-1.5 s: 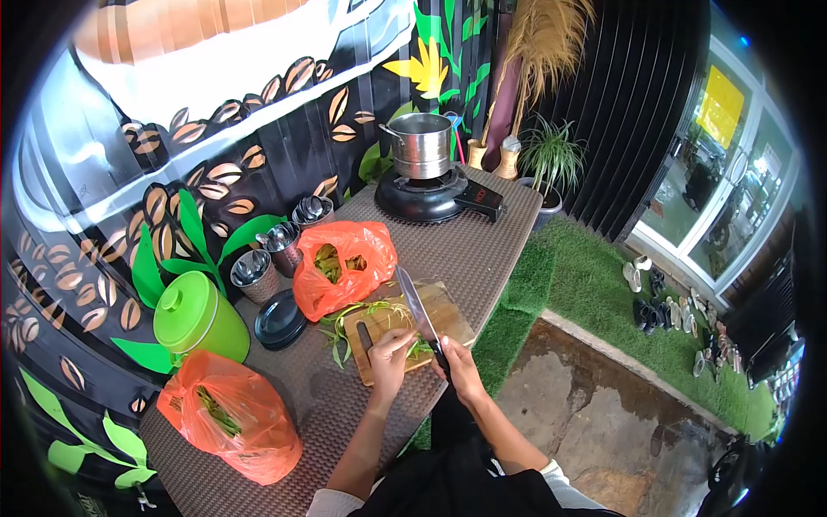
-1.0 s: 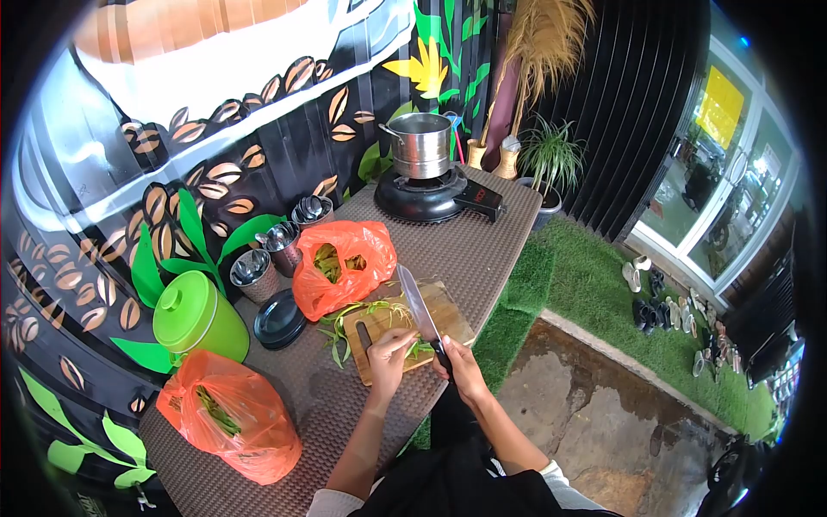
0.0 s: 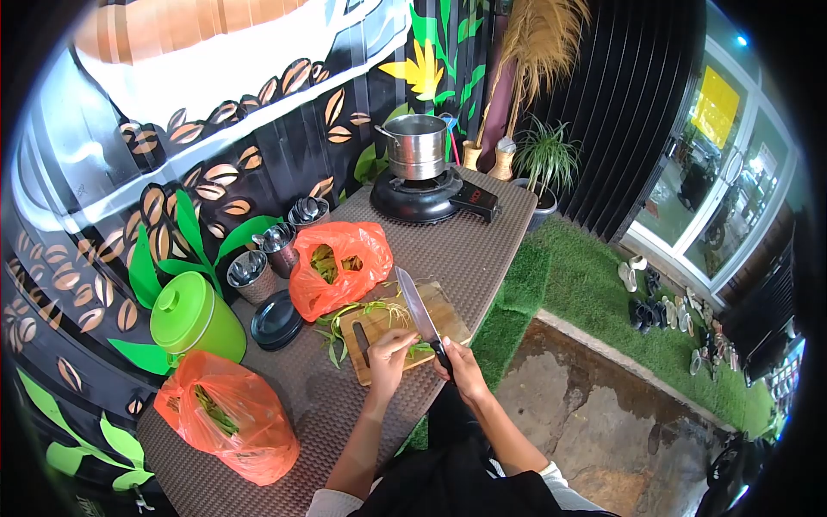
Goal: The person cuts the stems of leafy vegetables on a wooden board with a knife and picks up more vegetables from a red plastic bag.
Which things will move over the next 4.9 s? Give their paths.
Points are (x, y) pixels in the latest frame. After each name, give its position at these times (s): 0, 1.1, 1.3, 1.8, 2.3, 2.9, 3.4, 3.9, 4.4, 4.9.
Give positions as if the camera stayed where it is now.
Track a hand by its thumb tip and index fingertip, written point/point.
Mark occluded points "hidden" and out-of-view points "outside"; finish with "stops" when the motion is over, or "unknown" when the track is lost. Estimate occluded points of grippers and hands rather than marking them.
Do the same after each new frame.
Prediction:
kitchen knife with black handle: (423, 321) (420, 322) (414, 324) (407, 328) stops
long green vegetable stem: (417, 341) (406, 349) (406, 336) (395, 327) (399, 329) (402, 332) (406, 334) (412, 343) stops
left hand: (408, 339)/(416, 329) (392, 334)/(389, 326) (391, 327)/(404, 325) (400, 331)/(405, 328) (392, 325)/(395, 322) (402, 335)/(405, 332) (393, 327)/(397, 319) (401, 333)/(405, 329) (399, 326)/(403, 319) (399, 330)/(401, 328)
right hand: (446, 335)/(435, 351) (443, 343)/(428, 334) (437, 347)/(423, 336) (432, 349)/(419, 335) stops

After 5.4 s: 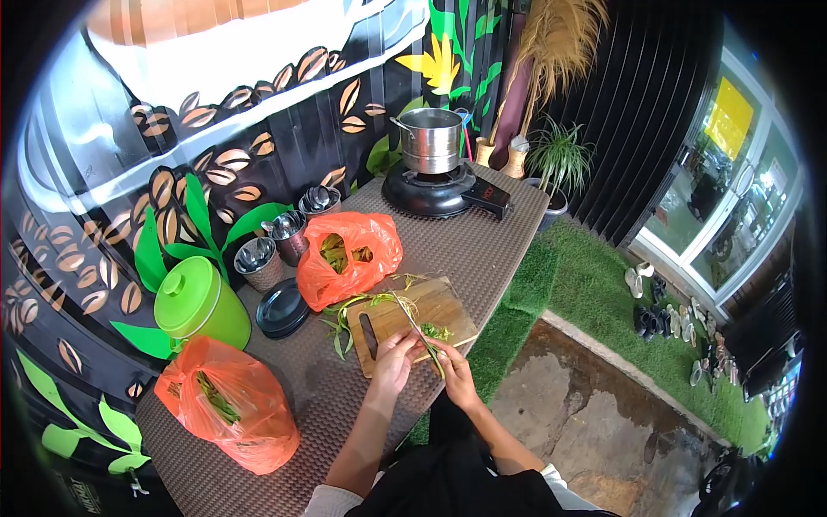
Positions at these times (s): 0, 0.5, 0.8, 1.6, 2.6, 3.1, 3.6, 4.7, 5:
kitchen knife with black handle: (417, 330) (419, 326) (419, 325) (417, 322) (422, 320) (419, 320) (413, 324) (406, 324) (395, 326)
long green vegetable stem: (425, 343) (425, 341) (432, 344) (434, 345) (434, 342) (425, 342) (410, 345) (394, 361) (393, 365)
right hand: (438, 351)/(427, 336) (439, 350)/(428, 336) (440, 349)/(429, 336) (437, 349)/(426, 336) (440, 347)/(429, 334) (437, 344)/(426, 332) (431, 343)/(420, 329) (423, 345)/(413, 332) (416, 348)/(414, 330)

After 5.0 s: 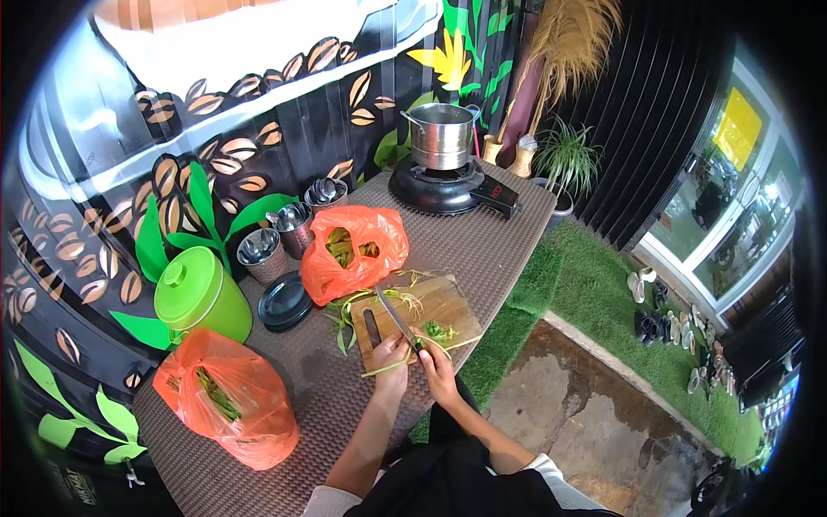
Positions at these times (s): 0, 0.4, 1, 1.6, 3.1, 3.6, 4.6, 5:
kitchen knife with black handle: (402, 324) (397, 325) (388, 321) (416, 313) (444, 339) (443, 339) (432, 344) (443, 340)
long green vegetable stem: (398, 363) (397, 363) (380, 361) (386, 346) (408, 333) (422, 335) (400, 329) (407, 324)
left hand: (408, 332)/(411, 327) (406, 334)/(407, 326) (383, 335)/(386, 334) (370, 325)/(367, 322) (401, 336)/(403, 325) (423, 346)/(423, 329) (397, 332)/(392, 320) (419, 341)/(420, 338)
right hand: (422, 348)/(420, 329) (417, 347)/(417, 328) (409, 333)/(397, 330) (426, 327)/(415, 339) (450, 370)/(446, 367) (449, 371)/(444, 368) (440, 375)/(438, 378) (446, 367)/(446, 370)

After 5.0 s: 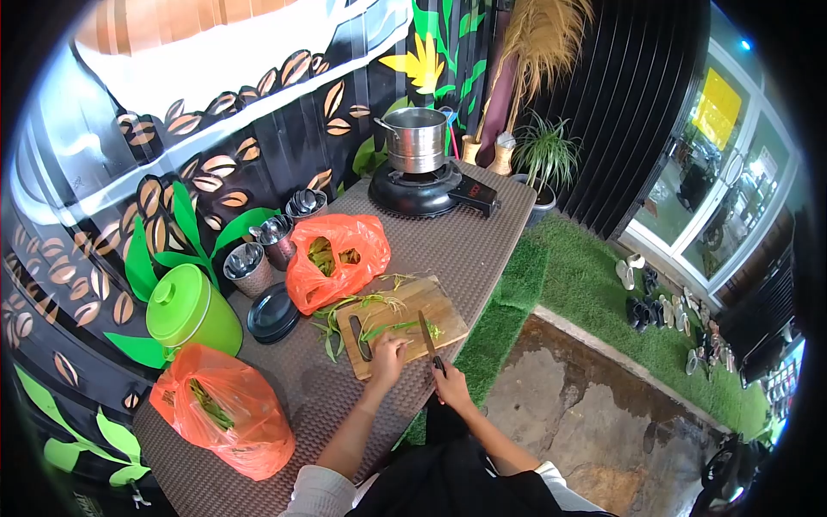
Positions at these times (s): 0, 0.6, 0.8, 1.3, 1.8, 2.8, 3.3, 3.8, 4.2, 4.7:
long green vegetable stem: (392, 327) (392, 328) (389, 325) (422, 339) (424, 340) (420, 341) (422, 341) (420, 341) (421, 341) (426, 338)
left hand: (405, 342)/(405, 339) (389, 333)/(390, 329) (390, 335)/(390, 331) (424, 339)/(424, 336) (423, 339)/(423, 334) (423, 339)/(423, 335) (422, 340)/(422, 335) (421, 341)/(421, 336) (420, 340)/(418, 337) (424, 336)/(421, 330)
right hand: (433, 366)/(434, 370) (435, 376)/(438, 374) (444, 365)/(448, 365) (445, 359)/(455, 358) (438, 352)/(449, 350) (431, 358)/(443, 354) (428, 350)/(440, 345) (428, 356)/(439, 351) (428, 359)/(441, 353) (440, 347)/(449, 342)

